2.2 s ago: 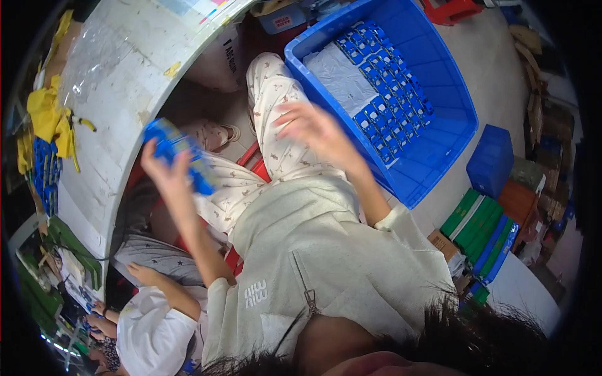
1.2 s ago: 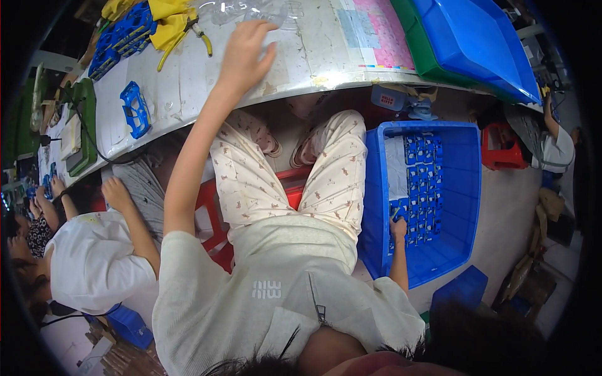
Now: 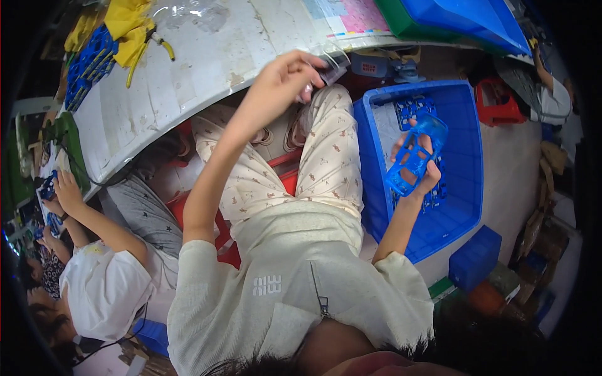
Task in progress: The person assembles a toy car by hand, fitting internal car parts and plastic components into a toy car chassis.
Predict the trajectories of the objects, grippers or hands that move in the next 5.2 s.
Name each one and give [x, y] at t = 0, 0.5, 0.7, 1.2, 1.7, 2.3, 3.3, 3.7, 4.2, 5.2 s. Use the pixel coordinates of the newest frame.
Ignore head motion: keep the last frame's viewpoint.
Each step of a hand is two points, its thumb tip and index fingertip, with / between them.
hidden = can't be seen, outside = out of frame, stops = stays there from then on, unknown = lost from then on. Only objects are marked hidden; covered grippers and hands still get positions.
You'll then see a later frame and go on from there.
blue toy car shell: [417, 155] [373, 154] [373, 160] [370, 154] [357, 152] [360, 151] [347, 154] [342, 154] [341, 152] [332, 146]
clear plastic car window insert: [326, 68] [334, 120] [318, 115] [346, 157] [358, 161] [357, 174] [349, 159] [344, 155] [342, 150] [335, 146]
left hand: [310, 73]/[323, 68] [324, 121]/[334, 108] [340, 142]/[343, 117] [334, 156]/[337, 157] [335, 187]/[349, 186] [334, 194]/[346, 197] [344, 171]/[341, 143] [341, 143]/[335, 128] [339, 140]/[332, 123] [331, 134]/[325, 125]
right hand: [430, 161]/[411, 122] [387, 159]/[367, 126] [391, 164]/[364, 126] [402, 149]/[355, 121] [389, 140]/[356, 119] [390, 143]/[359, 120] [374, 148]/[354, 127] [359, 156]/[352, 130] [349, 145]/[348, 141] [337, 154]/[334, 143]

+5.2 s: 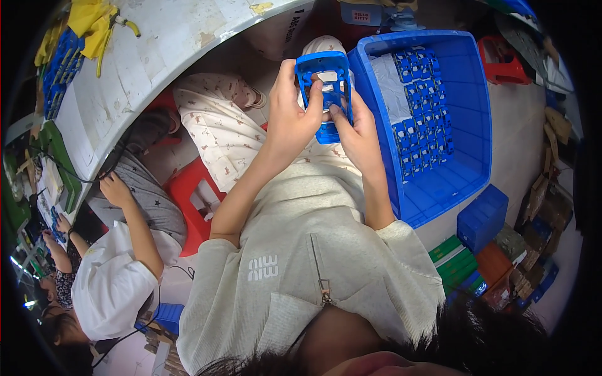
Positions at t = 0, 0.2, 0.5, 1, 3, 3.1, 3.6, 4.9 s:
blue toy car shell: [325, 97] [325, 96] [313, 100] [263, 97] hidden hidden hidden hidden
clear plastic car window insert: [327, 97] [327, 96] [314, 99] hidden hidden hidden hidden hidden
blue toy car shell: hidden hidden hidden hidden [425, 96] [427, 91] [386, 80] [314, 93]
clear plastic car window insert: hidden hidden hidden hidden outside outside [187, 17] [318, 101]
left hand: [321, 83]/[312, 73] [320, 86]/[313, 74] [325, 105]/[324, 93] [278, 100]/[258, 76] outside [130, 3]/[127, 1] [223, 29]/[204, 18] [324, 141]/[325, 117]
right hand: [332, 106]/[327, 94] [334, 106]/[329, 96] [330, 108]/[326, 99] [313, 142]/[317, 109] [429, 109]/[426, 114] [431, 105]/[427, 109] [410, 107]/[386, 76] [350, 96]/[328, 71]

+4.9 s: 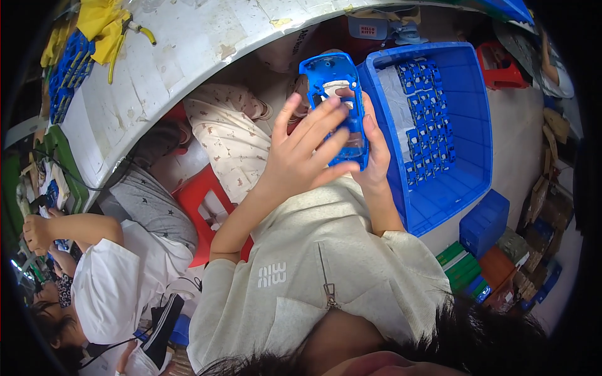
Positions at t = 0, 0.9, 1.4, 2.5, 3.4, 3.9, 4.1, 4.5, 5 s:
blue toy car shell: [337, 110] [337, 115] [335, 116] [338, 113] [324, 107] [319, 95] [296, 115] [102, 136] [101, 114]
clear plastic car window insert: [340, 118] [338, 113] [336, 114] [340, 111] [327, 108] [318, 99] hidden hidden hidden
left hand: [345, 155]/[347, 132] [335, 103]/[325, 93] [331, 104]/[320, 93] [338, 99]/[329, 89] [321, 94]/[315, 89] [337, 111]/[309, 80] [302, 117]/[270, 91] [103, 120]/[95, 123] [134, 60]/[119, 53]
right hand: [371, 114]/[348, 88] [345, 109]/[345, 107] [343, 107]/[346, 108] [346, 104]/[346, 104] [337, 118]/[334, 103] [331, 116]/[337, 102] [321, 141]/[330, 119] [389, 172]/[393, 168] [397, 176]/[403, 176]

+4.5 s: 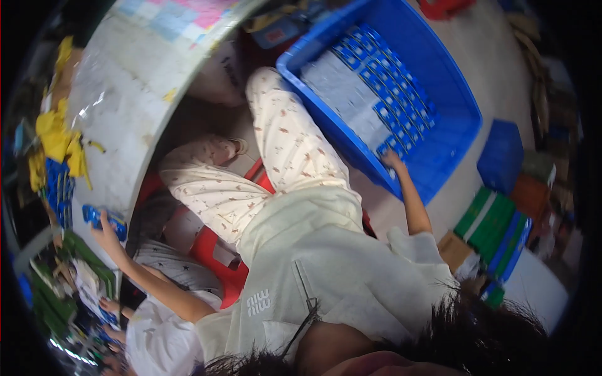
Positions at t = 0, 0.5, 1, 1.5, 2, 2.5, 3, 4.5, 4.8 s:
blue toy car shell: [105, 222] [95, 210] hidden hidden hidden hidden hidden hidden hidden
blue toy car shell: hidden hidden [396, 143] [391, 108] [378, 88] [290, 117] [264, 129] [269, 130] [251, 163]
clear plastic car window insert: hidden hidden [117, 96] [126, 88] [134, 77] [145, 102] [145, 102] [218, 175] [231, 184]
left hand: [102, 210]/[97, 213] [101, 164]/[88, 163] [122, 99]/[120, 97] [113, 93]/[112, 97] [127, 76]/[122, 78] [297, 155]/[262, 99] [268, 163]/[229, 115] [247, 189]/[238, 192] [262, 201]/[248, 200]
right hand: [379, 156]/[382, 150] [391, 156]/[397, 153] [395, 153]/[401, 154] [392, 110]/[399, 113] [390, 96]/[374, 82] [300, 139]/[281, 113] [288, 118]/[264, 128] [267, 161]/[272, 104] [254, 175]/[279, 137]

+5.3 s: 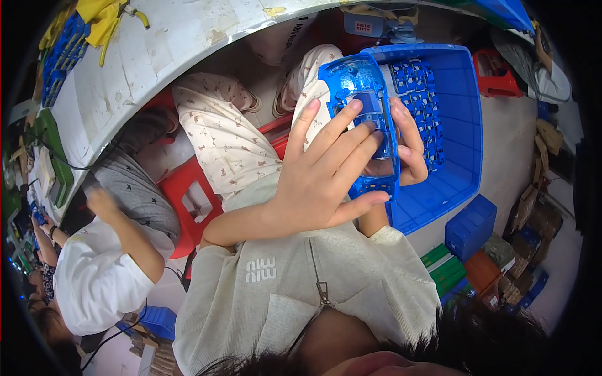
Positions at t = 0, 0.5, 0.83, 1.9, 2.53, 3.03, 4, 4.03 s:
blue toy car shell: [361, 125] [320, 106] [328, 108] [322, 104] [249, 114] [83, 121] [83, 114] [83, 114]
clear plastic car window insert: [369, 134] [327, 112] [330, 106] [324, 105] hidden hidden hidden hidden
left hand: [378, 184]/[372, 149] [318, 84]/[316, 76] [323, 91]/[310, 87] [314, 90]/[307, 78] [263, 113]/[239, 81] [88, 106]/[79, 118] outside outside
right hand: [369, 150]/[401, 146] [300, 152]/[361, 105] [334, 105]/[332, 98] [328, 115]/[325, 103] [347, 140]/[346, 124] unknown

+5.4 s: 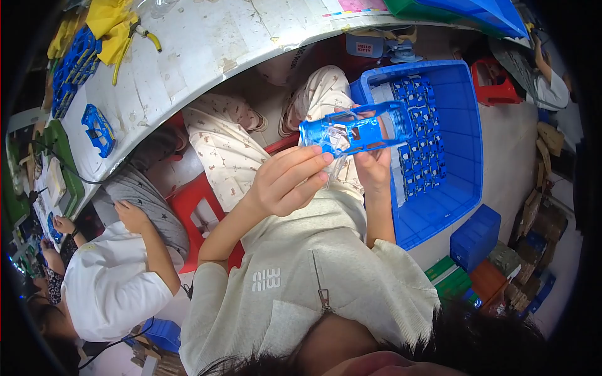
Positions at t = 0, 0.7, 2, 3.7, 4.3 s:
blue toy car shell: [357, 130] [350, 137] [347, 143] [331, 133] [323, 121]
clear plastic car window insert: [332, 141] [353, 147] [350, 147] [333, 132] [326, 120]
left hand: [320, 170]/[322, 169] [339, 188]/[350, 180] [352, 179]/[345, 146] [326, 119]/[319, 114] [335, 126]/[311, 100]
right hand: [364, 153]/[358, 104] [387, 149]/[371, 116] [382, 155]/[361, 113] [337, 129]/[337, 123] [332, 133]/[333, 118]

